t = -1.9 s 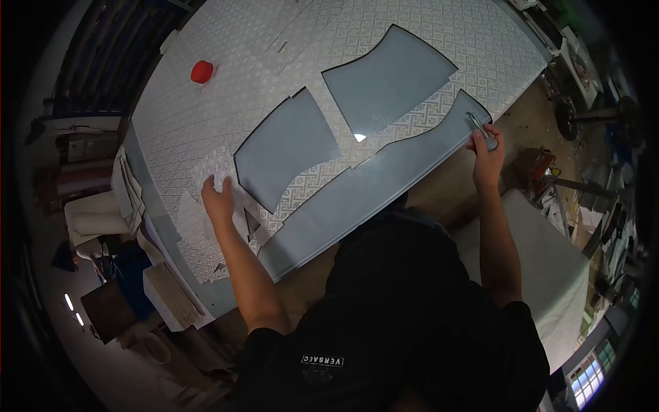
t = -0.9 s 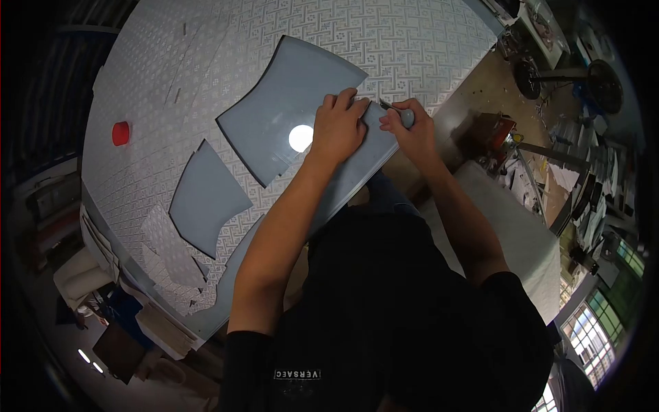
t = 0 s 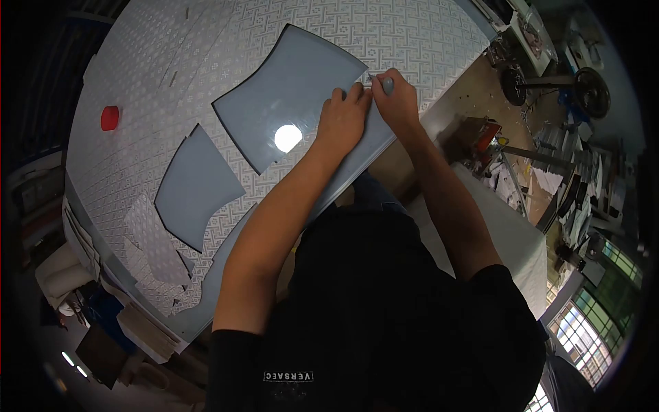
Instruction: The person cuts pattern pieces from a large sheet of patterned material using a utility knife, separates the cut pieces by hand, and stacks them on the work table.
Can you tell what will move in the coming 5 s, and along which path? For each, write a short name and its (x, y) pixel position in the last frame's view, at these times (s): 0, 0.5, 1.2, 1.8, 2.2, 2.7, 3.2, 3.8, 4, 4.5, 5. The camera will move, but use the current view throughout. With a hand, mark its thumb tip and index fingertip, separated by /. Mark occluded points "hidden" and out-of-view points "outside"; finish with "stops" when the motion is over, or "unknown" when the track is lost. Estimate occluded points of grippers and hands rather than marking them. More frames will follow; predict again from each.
utility knife: (385, 83) (351, 84) (229, 199) (228, 189) (231, 186) (230, 185) (220, 196) stops
large patterned sheet: (196, 77) (198, 80) (143, 144) stops
bunch of cut patterned pieces: (154, 245) (154, 245) (155, 273) (161, 272) (166, 250) (172, 271) (154, 301) (172, 333) (165, 337) (171, 323) (178, 328)
left hand: (358, 109)/(368, 93) (305, 214)/(306, 203) (186, 289)/(184, 293) (159, 289)/(155, 283) (136, 256)/(126, 252) (155, 295)/(151, 299) (154, 326)/(147, 322) (169, 367)/(163, 363) (173, 359)/(169, 357) (173, 346)/(168, 343) (175, 346)/(172, 346)
right hand: (374, 80)/(381, 78) (335, 86)/(332, 82) (238, 211)/(226, 205) (229, 193)/(220, 182) (232, 191)/(223, 179) (232, 191)/(222, 178) (226, 206)/(211, 191) (166, 310)/(158, 301) (172, 335)/(170, 330) (176, 328)/(171, 325) (180, 330)/(176, 331)

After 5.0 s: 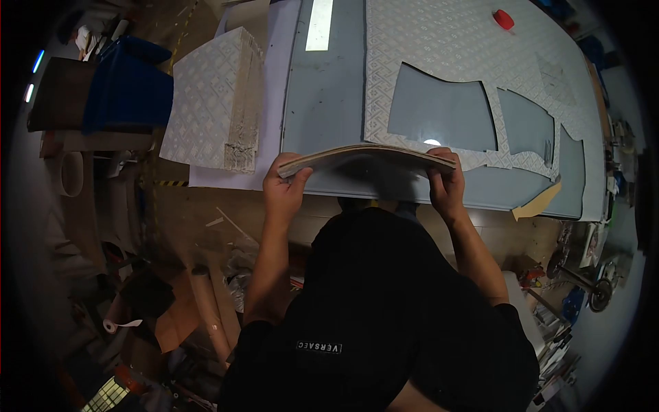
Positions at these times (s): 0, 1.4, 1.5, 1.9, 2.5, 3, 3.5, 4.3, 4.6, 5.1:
utility knife: (548, 153) (548, 153) (548, 153) (548, 153) (548, 153) (548, 153) (548, 153) (546, 151) (554, 159) (567, 151)
large patterned sheet: (489, 51) (489, 51) (489, 51) (478, 39) (477, 39) (480, 39) (482, 41) (545, 80) (545, 80) (551, 79)
bunch of cut patterned pieces: (369, 157) (189, 102) (193, 97) (203, 100) (206, 102) (213, 94) (208, 93) (235, 87) stops
left hand: (310, 167)/(299, 161) (150, 134)/(155, 129) (160, 139)/(162, 137) (179, 142)/(181, 139) (158, 119)/(136, 134) (190, 68)/(178, 91) (182, 75)/(174, 94) (419, 96)/(417, 79) (478, 108)/(470, 95) (491, 98)/(488, 102)
right hand: (427, 166)/(430, 159) (448, 127)/(448, 120) (438, 139)/(438, 135) (433, 152)/(432, 152) (433, 153)/(432, 153) (434, 154)/(432, 153) (434, 156)/(435, 152) (542, 156)/(548, 156) (551, 157)/(550, 163) (565, 141)/(559, 143)

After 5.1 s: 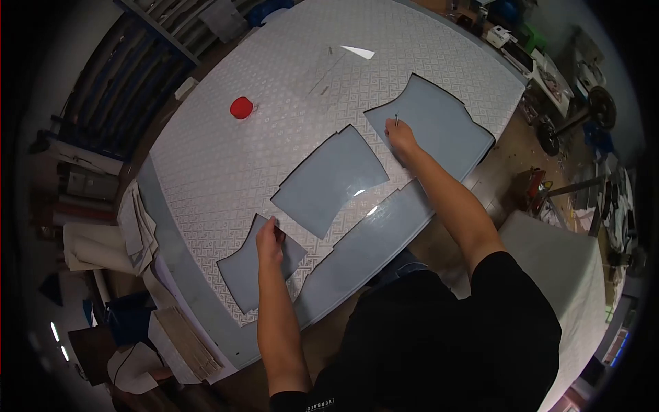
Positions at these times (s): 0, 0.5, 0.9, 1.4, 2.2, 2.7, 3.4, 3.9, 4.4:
utility knife: (396, 123) (367, 119) (370, 113) (372, 107) (372, 93) (367, 96) (392, 134) (326, 101) (318, 121)
large patterned sheet: (299, 108) (288, 117) (283, 114) (281, 110) (280, 122) (276, 131) (284, 133) (274, 129) (266, 140)
clear plastic template: (338, 70) (338, 70) (338, 70) (338, 70) (338, 70) (338, 70) (338, 70) (328, 70) (324, 88)
left hand: (271, 217)/(275, 220) (269, 219)/(280, 214) (262, 218)/(272, 216) (265, 221)/(273, 221) (265, 224)/(274, 228) (273, 225)/(283, 227) (287, 252)/(294, 256) (215, 261)/(207, 275) (198, 264)/(204, 273)
right hand: (384, 119)/(384, 128) (356, 125)/(351, 132) (359, 119)/(363, 129) (360, 115)/(367, 125) (361, 102)/(370, 110) (360, 108)/(366, 114) (389, 137)/(391, 139) (330, 99)/(317, 90) (321, 119)/(306, 110)

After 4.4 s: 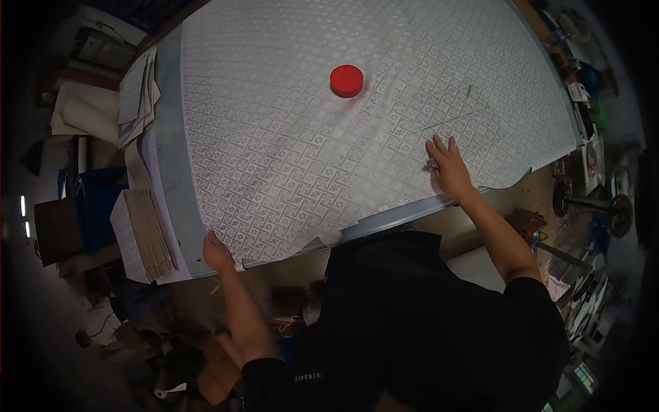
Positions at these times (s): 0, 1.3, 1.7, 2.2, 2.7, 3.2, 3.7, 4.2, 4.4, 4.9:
utility knife: (432, 166) (341, 93) (498, 121) (400, 167) (288, 226) (396, 147) (288, 237) (245, 262) (274, 239) (319, 217)
large patterned sheet: (355, 124) (346, 105) (352, 106) (345, 112) (340, 123) (334, 131) (316, 143) (314, 154) stops
clear plastic template: (456, 122) (333, 63) (515, 108) (421, 115) (252, 195) (408, 98) (329, 187) (265, 223) (266, 221) (276, 214)
left hand: (211, 230)/(213, 236) (208, 231)/(214, 241) (209, 232)/(213, 241) (211, 231)/(211, 239) (215, 234)/(216, 241) (214, 237)/(216, 243) (214, 237)/(216, 242) (220, 246)/(212, 237) (240, 253)/(224, 235) (251, 239)/(234, 221)
right hand: (436, 165)/(429, 142) (344, 96)/(328, 89) (496, 124)/(498, 107) (410, 169)/(409, 144) (299, 226)/(279, 225) (398, 151)/(393, 131) (294, 229)/(286, 215) (255, 272)/(246, 261) (266, 251)/(267, 240) (307, 227)/(311, 211)

